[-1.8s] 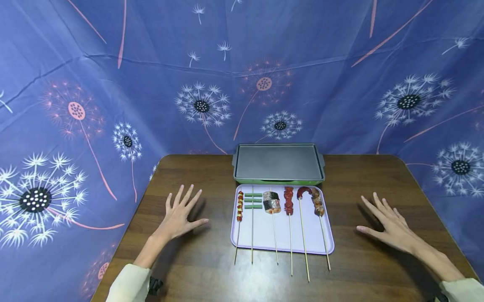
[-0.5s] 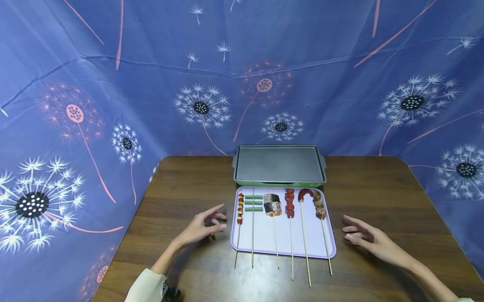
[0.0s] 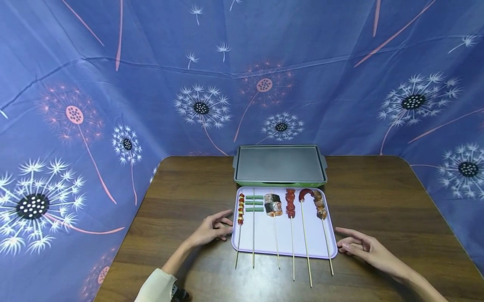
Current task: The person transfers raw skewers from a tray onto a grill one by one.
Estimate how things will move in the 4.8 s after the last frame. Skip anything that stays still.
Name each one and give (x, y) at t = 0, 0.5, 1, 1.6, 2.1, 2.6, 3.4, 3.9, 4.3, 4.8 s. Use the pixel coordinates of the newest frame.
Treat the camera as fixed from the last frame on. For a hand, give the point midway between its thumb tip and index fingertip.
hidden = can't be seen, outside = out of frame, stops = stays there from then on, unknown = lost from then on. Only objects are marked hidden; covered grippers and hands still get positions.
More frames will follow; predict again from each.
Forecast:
brown meat chunk skewer: (321, 214) (321, 214) (321, 214) (321, 214) (321, 214) (324, 212) (339, 205) (342, 193) (340, 183) (328, 174)
right hand: (349, 240) (344, 252) (338, 256) (334, 257) (334, 258) (340, 258) (352, 252) (355, 237) (354, 227) (343, 214)

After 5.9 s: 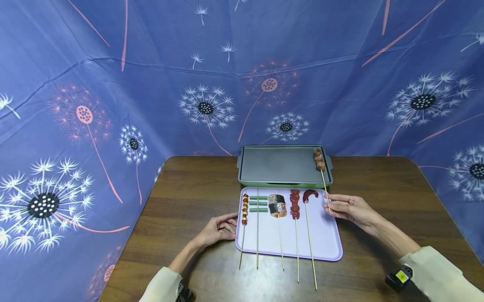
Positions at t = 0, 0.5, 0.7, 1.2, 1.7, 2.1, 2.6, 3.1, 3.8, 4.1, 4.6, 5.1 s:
right hand: (334, 203) (334, 200) (335, 201) (347, 207) (351, 222) (342, 237) (333, 257) (326, 267) (318, 268) (316, 265) (321, 266) (320, 269)

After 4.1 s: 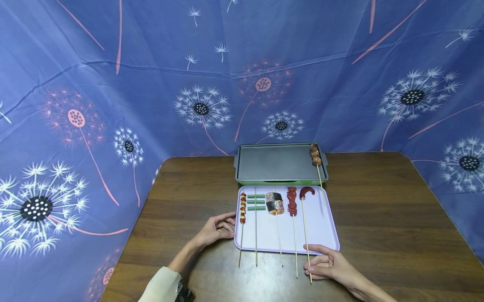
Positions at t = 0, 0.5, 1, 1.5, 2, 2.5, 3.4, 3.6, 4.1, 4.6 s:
curved red tentacle skewer: (302, 196) (305, 195) (297, 194) (285, 191) (289, 176) (297, 161) (299, 152) stops
right hand: (315, 261) (319, 261) (319, 264) (311, 264) (308, 244) (311, 222) (312, 201) (311, 200) (310, 199) (313, 202)

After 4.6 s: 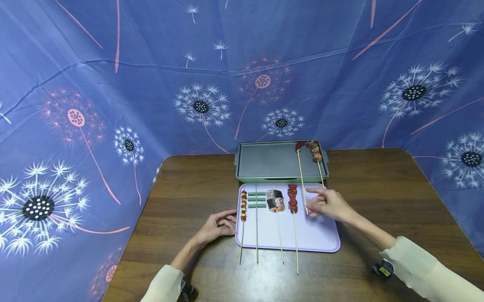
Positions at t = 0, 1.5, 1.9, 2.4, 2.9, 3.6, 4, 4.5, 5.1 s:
red meat skewer: (293, 207) (293, 207) (293, 207) (293, 209) (288, 207) (284, 198) (287, 187) (295, 168) (291, 160)
right hand: (313, 199) (306, 251) (302, 253) (308, 254) (310, 257) (305, 248) (303, 235) (305, 210) (301, 194)

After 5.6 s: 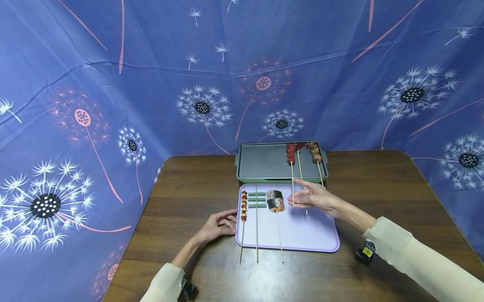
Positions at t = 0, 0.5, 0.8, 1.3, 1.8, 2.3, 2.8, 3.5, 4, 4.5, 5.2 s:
yellow and red piece skewer: (244, 217) (244, 217) (244, 217) (244, 217) (244, 217) (244, 217) (244, 217) (244, 217) (242, 216) (230, 212) (234, 176)
left hand: (241, 224) (240, 224) (241, 224) (240, 224) (240, 224) (240, 225) (242, 238) (247, 247) (244, 246) (232, 243) (238, 202)
right hand: (300, 190) (299, 192) (301, 194) (311, 191) (343, 210) (340, 219) stops

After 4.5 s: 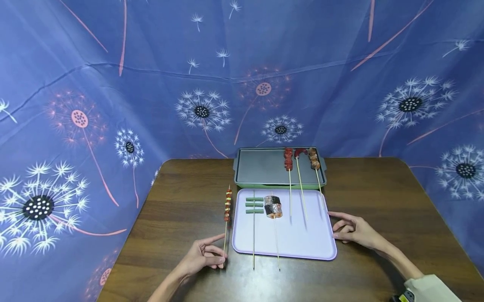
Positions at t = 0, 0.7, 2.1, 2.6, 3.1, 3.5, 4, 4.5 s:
yellow and red piece skewer: (227, 217) (232, 180) (244, 172) stops
left hand: (229, 249) (235, 207) (247, 194) (245, 193) (236, 204) (244, 241) (258, 260) (261, 258)

